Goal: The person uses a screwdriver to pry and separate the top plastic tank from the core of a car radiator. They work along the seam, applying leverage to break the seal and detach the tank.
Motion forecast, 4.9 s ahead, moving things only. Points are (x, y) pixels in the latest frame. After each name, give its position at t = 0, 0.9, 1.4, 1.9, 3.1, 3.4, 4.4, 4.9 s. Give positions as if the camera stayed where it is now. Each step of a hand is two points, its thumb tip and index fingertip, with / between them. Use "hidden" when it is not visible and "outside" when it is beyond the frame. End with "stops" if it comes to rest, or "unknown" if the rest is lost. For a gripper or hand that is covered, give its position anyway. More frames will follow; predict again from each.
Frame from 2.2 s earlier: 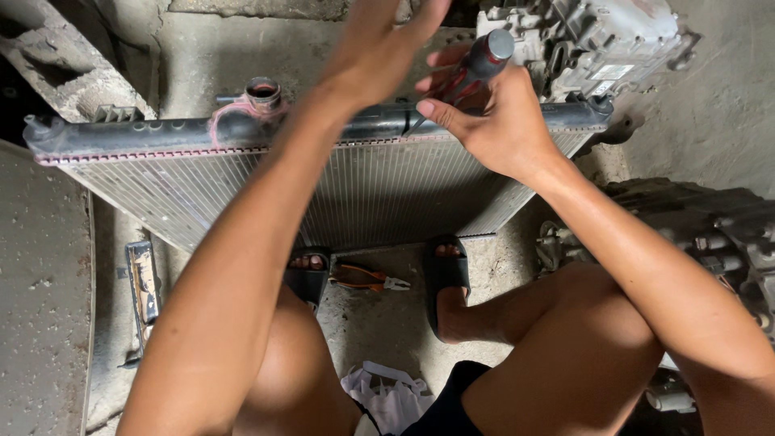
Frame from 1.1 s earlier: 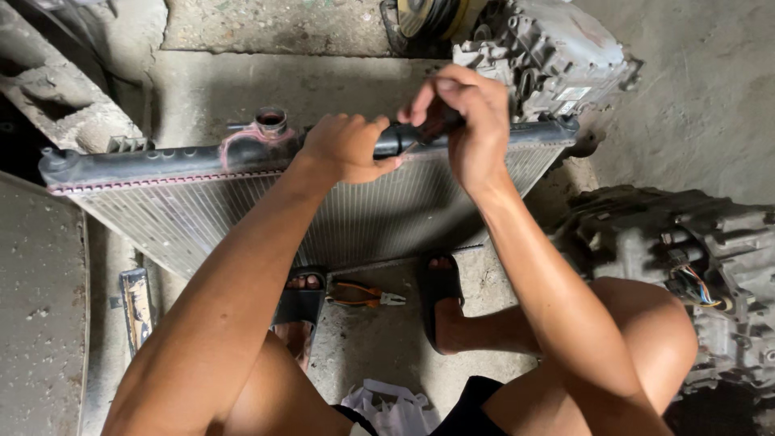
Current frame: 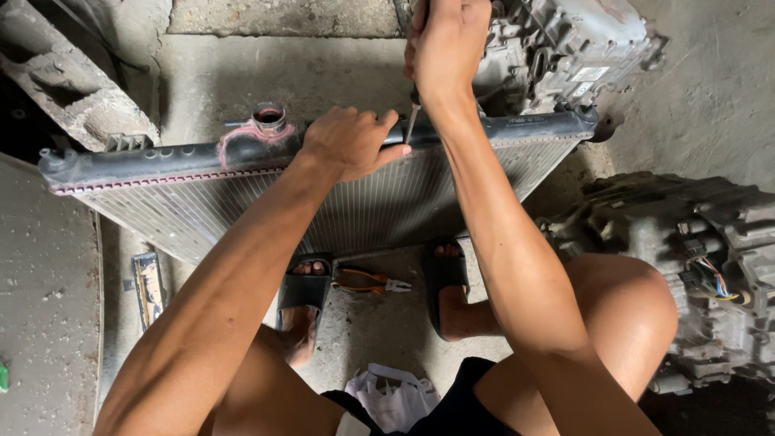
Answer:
red and black screwdriver: (418, 80) (424, 101) (415, 86) (407, 78) (409, 83) (409, 79) (407, 66) (409, 73)
left hand: (407, 151)/(378, 127) (408, 154)/(381, 122) (410, 148)/(387, 116) (408, 141)/(381, 114) (408, 142)/(377, 118) (408, 139)/(378, 118) (406, 135)/(380, 116) (408, 133)/(383, 113)
right hand: outside/(427, 31) (450, 23)/(430, 75) outside/(422, 40) outside/(407, 28) outside/(416, 41) outside/(411, 28) outside/(396, 8) unknown

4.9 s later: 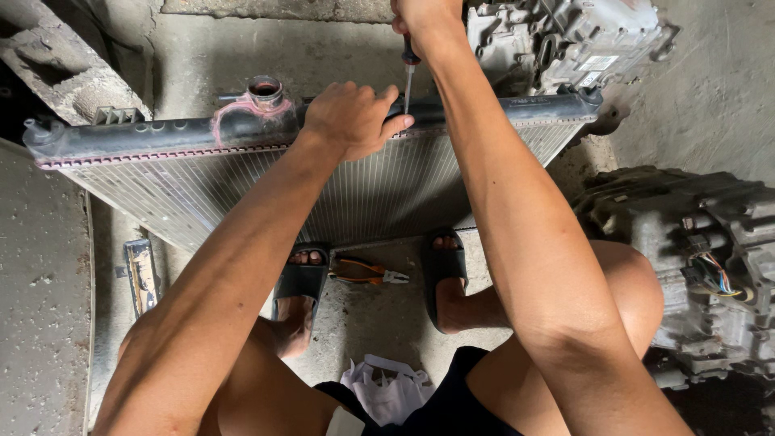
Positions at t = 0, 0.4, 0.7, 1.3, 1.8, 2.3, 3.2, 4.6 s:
red and black screwdriver: (413, 57) (415, 63) (417, 68) (439, 84) (443, 88) (440, 85) (449, 88) (423, 70)
left hand: (410, 120)/(384, 99) (410, 121)/(387, 96) (409, 128)/(385, 97) (412, 134)/(376, 102) (416, 136)/(377, 101) (422, 133)/(378, 104) (424, 136)/(382, 107) (419, 127)/(376, 123)

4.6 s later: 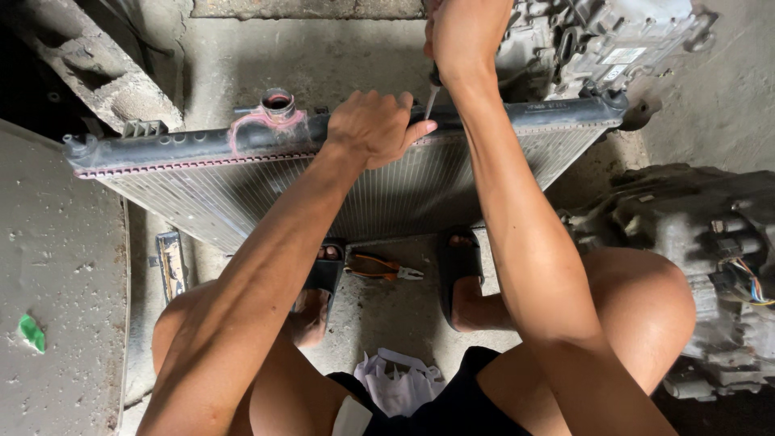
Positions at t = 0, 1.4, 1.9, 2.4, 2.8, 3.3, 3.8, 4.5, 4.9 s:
red and black screwdriver: (437, 68) (427, 59) (455, 53) (488, 46) (511, 88) (480, 75) (486, 92) (494, 114) (468, 82)
car radiator with black top tank: (363, 179) (362, 177) (359, 175) (364, 174) (370, 178) (370, 174) (384, 171) (387, 175) (365, 175)
left hand: (434, 125)/(391, 122) (427, 115)/(394, 100) (425, 111)/(393, 96) (405, 135)/(387, 106) (350, 134)/(373, 115) (332, 125)/(359, 103) (355, 117)/(355, 100) (369, 131)/(363, 106) (346, 139)/(340, 109)
right hand: outside/(442, 14) outside/(424, 9) unknown

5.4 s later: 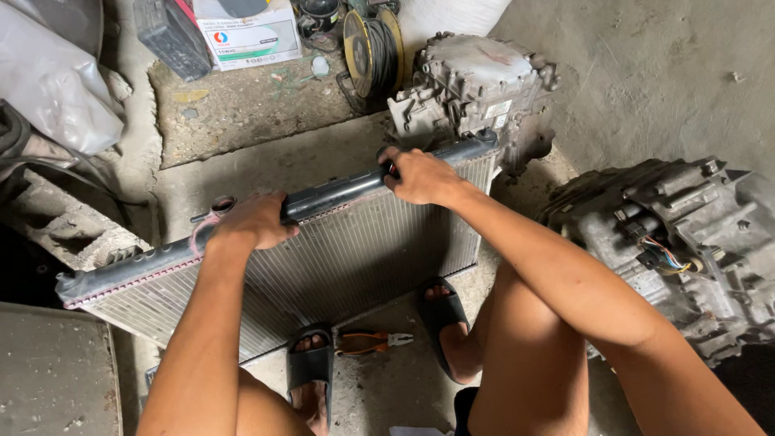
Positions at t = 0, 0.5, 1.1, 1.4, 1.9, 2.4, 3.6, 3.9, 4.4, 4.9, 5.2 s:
red and black screwdriver: (390, 170) (389, 143) (331, 208) (328, 195) (312, 192) (296, 164) (363, 181) (335, 174) (328, 161) (355, 197) (360, 198)
left hand: (299, 231)/(286, 210) (309, 225)/(293, 204) (338, 205)/(320, 190) (338, 193)/(322, 188) (321, 185)/(313, 189) (294, 105)/(296, 140) (386, 156)/(374, 164) (353, 139)/(348, 173) (342, 124)/(340, 154) (377, 167)/(364, 193) (381, 170)/(366, 196)
right hand: (393, 183)/(388, 165) (384, 153)/(385, 128) (304, 184)/(327, 168) (301, 165)/(330, 157) (338, 170)/(380, 190) (362, 182)/(366, 182) (376, 215)/(369, 194) (356, 221)/(368, 196) (350, 223)/(371, 196) (390, 218)/(379, 190) (392, 217)/(383, 190)

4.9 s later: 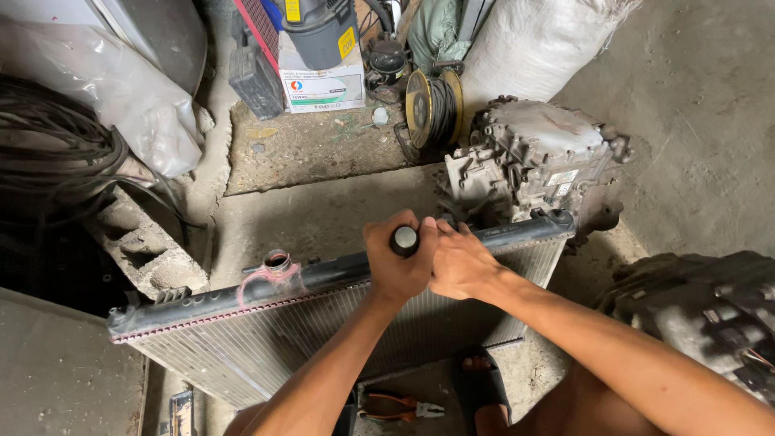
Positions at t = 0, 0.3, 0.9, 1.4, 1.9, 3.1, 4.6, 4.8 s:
red and black screwdriver: (403, 246) (408, 247) (403, 249) (399, 233) (401, 238) (425, 238) (410, 207) (422, 215)
left hand: (430, 217)/(413, 243) (435, 221)/(414, 246) (430, 224)/(411, 250) (422, 207)/(409, 223) (433, 205)/(416, 237) (447, 208)/(433, 231) (430, 176)/(417, 201) (446, 187)/(427, 213)
right hand: (433, 271)/(425, 240) (435, 271)/(429, 241) (431, 272)/(431, 244) (424, 276)/(435, 254) (420, 275)/(416, 250) (419, 271)/(416, 244) (424, 263)/(422, 234) (428, 250)/(409, 220)

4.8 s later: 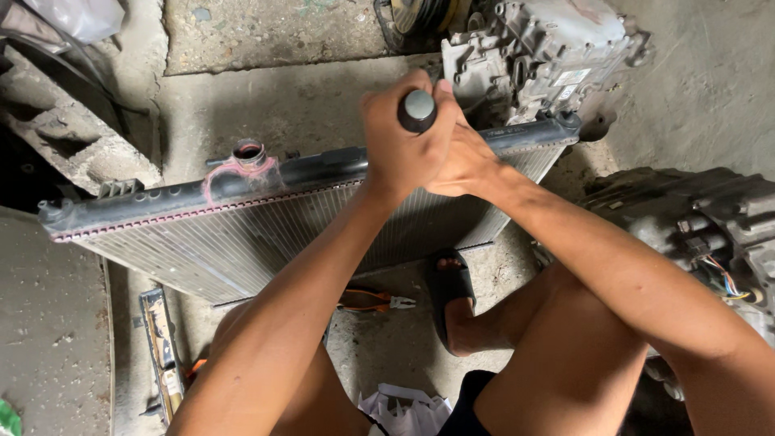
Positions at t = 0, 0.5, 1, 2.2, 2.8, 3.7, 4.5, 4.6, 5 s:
red and black screwdriver: (415, 121) (422, 121) (332, 189) (317, 115) (314, 92) (293, 137) (363, 123) (375, 104) (394, 73)
left hand: (446, 88)/(422, 119) (455, 91)/(442, 118) (348, 147)/(349, 183) (324, 66)/(329, 99) (318, 41)/(326, 71) (285, 85)/(282, 114) (387, 87)/(387, 120) (396, 70)/(396, 101) (413, 45)/(410, 74)
right hand: (414, 160)/(396, 124) (411, 164)/(410, 147) (367, 188)/(389, 142) (348, 178)/(394, 150) (339, 165)/(384, 144) (394, 136)/(416, 110) (425, 128)/(454, 141) (430, 130)/(456, 140) (433, 121)/(458, 130)

